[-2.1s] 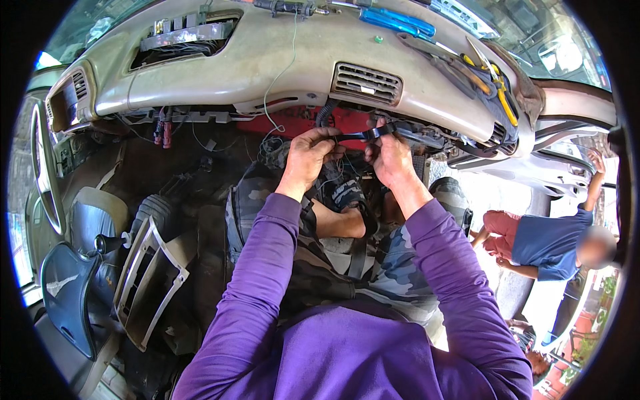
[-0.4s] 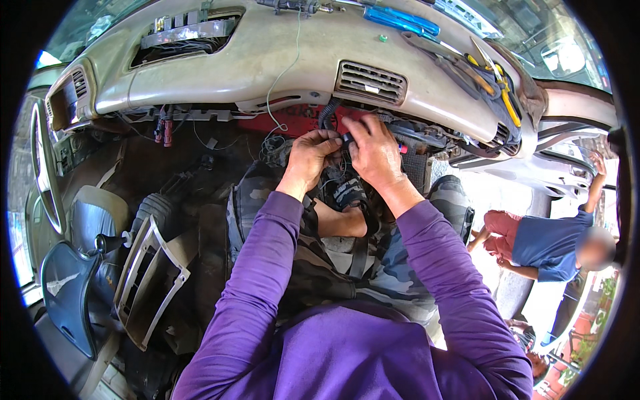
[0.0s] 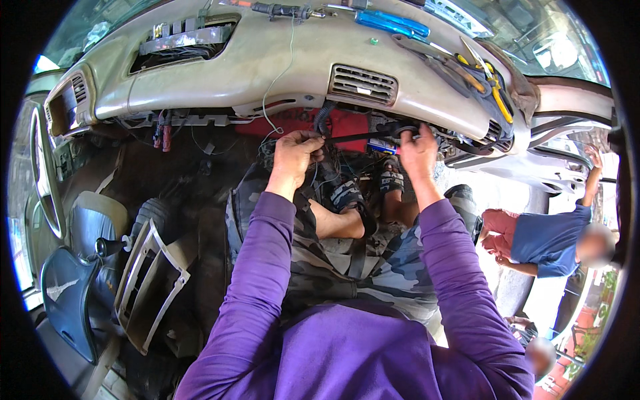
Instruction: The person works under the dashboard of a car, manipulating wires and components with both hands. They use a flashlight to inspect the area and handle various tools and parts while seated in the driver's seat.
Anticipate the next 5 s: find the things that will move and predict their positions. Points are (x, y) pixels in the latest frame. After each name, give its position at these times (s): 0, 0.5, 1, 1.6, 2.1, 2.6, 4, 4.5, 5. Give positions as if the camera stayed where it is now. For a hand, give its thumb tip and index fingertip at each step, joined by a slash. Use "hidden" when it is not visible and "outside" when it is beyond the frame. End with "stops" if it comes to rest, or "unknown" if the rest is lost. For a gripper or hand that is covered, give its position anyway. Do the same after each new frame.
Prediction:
black electrical tape roll: (408, 131) (455, 142) (441, 134) (429, 131) (423, 128) (416, 128) (386, 130) (378, 129) (375, 128)
small wound strip of black tape: (326, 141) (300, 143) (304, 144) (306, 138) (309, 138) (317, 138) (328, 137) stops
left hand: (320, 139)/(318, 137) (294, 142)/(294, 140) (299, 145)/(301, 140) (304, 142)/(304, 136) (308, 140)/(309, 134) (312, 141)/(313, 135) (324, 142)/(327, 136) stops
right hand: (406, 129)/(413, 127) (454, 144)/(451, 143) (440, 135)/(435, 135) (429, 133)/(424, 133) (419, 130)/(416, 129) (414, 122)/(406, 123) (387, 120)/(383, 126) (377, 119)/(374, 124) (372, 120)/(367, 123)

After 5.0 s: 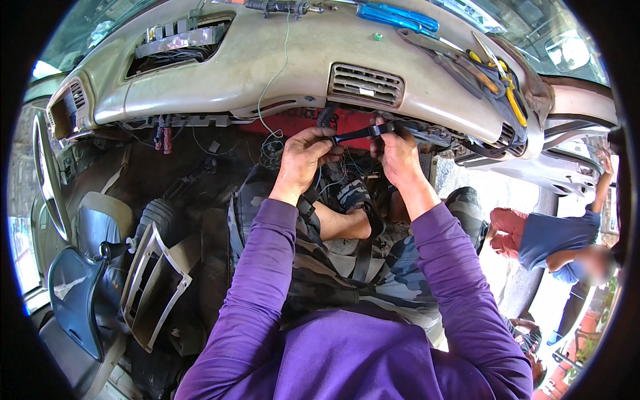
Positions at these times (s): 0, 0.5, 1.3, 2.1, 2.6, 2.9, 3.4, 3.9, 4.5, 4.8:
black electrical tape roll: (382, 128) (374, 130) (363, 135) (436, 129) (463, 137) (451, 133) (443, 129) (436, 125) (428, 124) (423, 124)
small wound strip of black tape: (334, 139) (340, 140) (342, 141) (315, 140) (301, 138) (305, 138) (310, 136) (314, 135) (314, 135) (320, 135)
left hand: (330, 140)/(333, 133) (334, 142)/(337, 133) (337, 142)/(339, 136) (312, 141)/(310, 137) (296, 141)/(296, 137) (301, 141)/(303, 133) (305, 136)/(306, 130) (309, 138)/(310, 132) (314, 137)/(315, 131) (316, 139)/(319, 131)
right hand: (378, 120)/(373, 122) (370, 121)/(366, 124) (359, 129)/(356, 131) (431, 124)/(429, 127) (465, 133)/(462, 134) (451, 124)/(447, 124) (443, 121)/(440, 121) (435, 123)/(432, 123) (424, 126)/(420, 124) (419, 127)/(414, 124)

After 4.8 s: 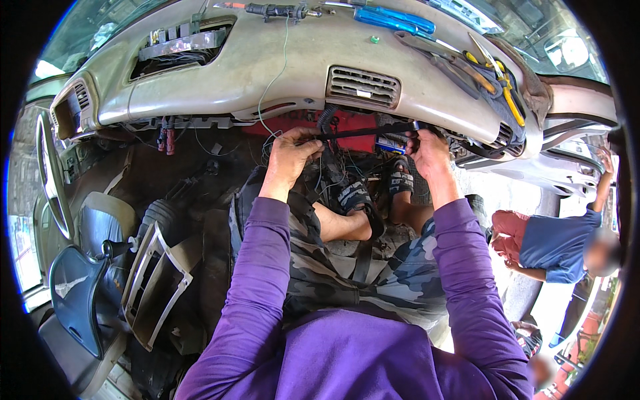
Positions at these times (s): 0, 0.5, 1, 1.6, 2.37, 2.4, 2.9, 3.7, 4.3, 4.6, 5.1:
black electrical tape roll: (422, 126) (411, 125) (399, 123) (392, 128) (382, 135) (382, 135) (375, 133) (363, 139) (363, 136) (445, 128) (459, 135)
small wound strip of black tape: (320, 137) (319, 137) (324, 139) (326, 138) (331, 142) (330, 142) (333, 140) (339, 144) (332, 143) (306, 140) (299, 140)
left hand: (316, 141)/(319, 133) (319, 140)/(320, 133) (320, 141)/(322, 135) (322, 141)/(325, 134) (330, 145)/(331, 137) (330, 145)/(332, 137) (333, 142)/(334, 135) (336, 147)/(337, 140) (329, 145)/(329, 141) (302, 140)/(303, 136) (294, 141)/(295, 137)
right hand: (418, 129)/(413, 126) (409, 126)/(404, 122) (396, 124)/(396, 123) (385, 127)/(383, 126) (371, 135)/(370, 123) (371, 136)/(370, 124) (364, 130)/(365, 124) (360, 143)/(358, 129) (369, 137)/(371, 123) (443, 119)/(444, 121) (462, 127)/(458, 128)

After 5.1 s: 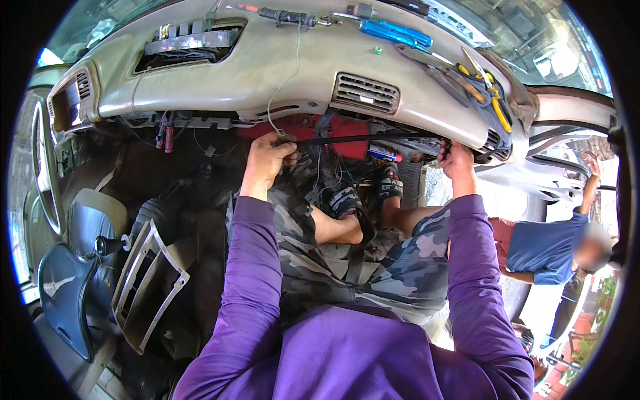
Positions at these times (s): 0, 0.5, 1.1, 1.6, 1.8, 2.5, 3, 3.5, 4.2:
black electrical tape roll: (449, 142) (436, 139) (428, 136) (423, 134) (417, 133) (409, 130) (403, 129) (390, 127) (380, 127)
small wound strip of black tape: (297, 143) (305, 145) (305, 141) (310, 140) (307, 138) (315, 139) (313, 139) (317, 138) (319, 138)
left hand: (293, 144)/(293, 141) (302, 148)/(304, 139) (306, 143)/(305, 137) (307, 144)/(308, 137) (306, 142)/(307, 135) (309, 144)/(312, 137) (311, 140)/(313, 134) (315, 141)/(316, 134) (317, 140)/(318, 132)
right hand: (451, 134)/(448, 136) (441, 128)/(435, 129) (432, 126)/(427, 128) (424, 125)/(422, 127) (418, 125)/(415, 126) (407, 129)/(402, 126) (401, 129)/(397, 126) (387, 124)/(385, 124) (374, 121)/(371, 126)

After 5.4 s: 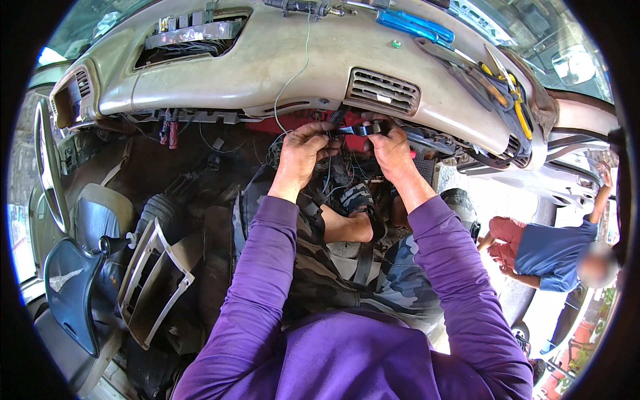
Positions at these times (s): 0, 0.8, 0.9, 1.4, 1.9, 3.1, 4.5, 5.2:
black electrical tape roll: (372, 128) (362, 135) (360, 138) (362, 184) (376, 215) (437, 70) stops
left hand: (330, 135)/(331, 128) (335, 139)/(337, 134) (335, 141)/(336, 135) (349, 179)/(354, 169) (360, 207)/(359, 201) (328, 158)/(339, 160) (327, 148)/(332, 138) (328, 148)/(330, 149)
right hand: (364, 129)/(362, 120) (356, 142)/(356, 125) (357, 146)/(355, 126) (351, 207)/(348, 172) (373, 235)/(384, 217) (338, 174)/(341, 166) (344, 146)/(351, 139) (339, 151)/(342, 143)

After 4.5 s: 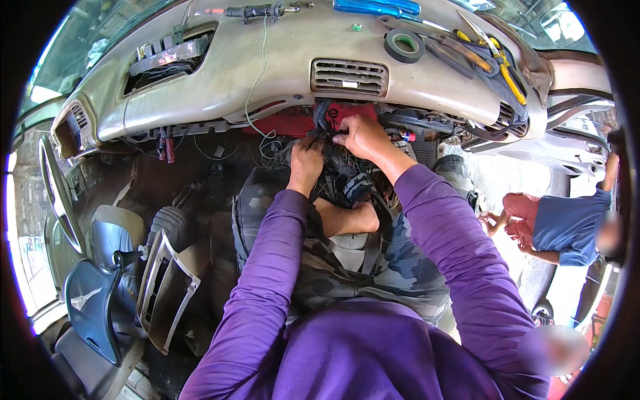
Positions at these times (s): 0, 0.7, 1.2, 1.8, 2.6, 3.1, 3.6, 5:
left hand: (319, 142)/(323, 132) (319, 142)/(323, 143) (321, 138)/(325, 136) (329, 136)/(332, 142) (326, 134)/(333, 136) (334, 139)/(336, 140) (331, 138)/(334, 139) (336, 132)/(335, 134)
right hand: (335, 139)/(343, 130) (332, 144)/(334, 135) (336, 141)/(334, 143) (336, 142)/(334, 136) (342, 141)/(343, 134) (346, 137)/(345, 132) (338, 139)/(338, 135) (354, 138)/(347, 134)

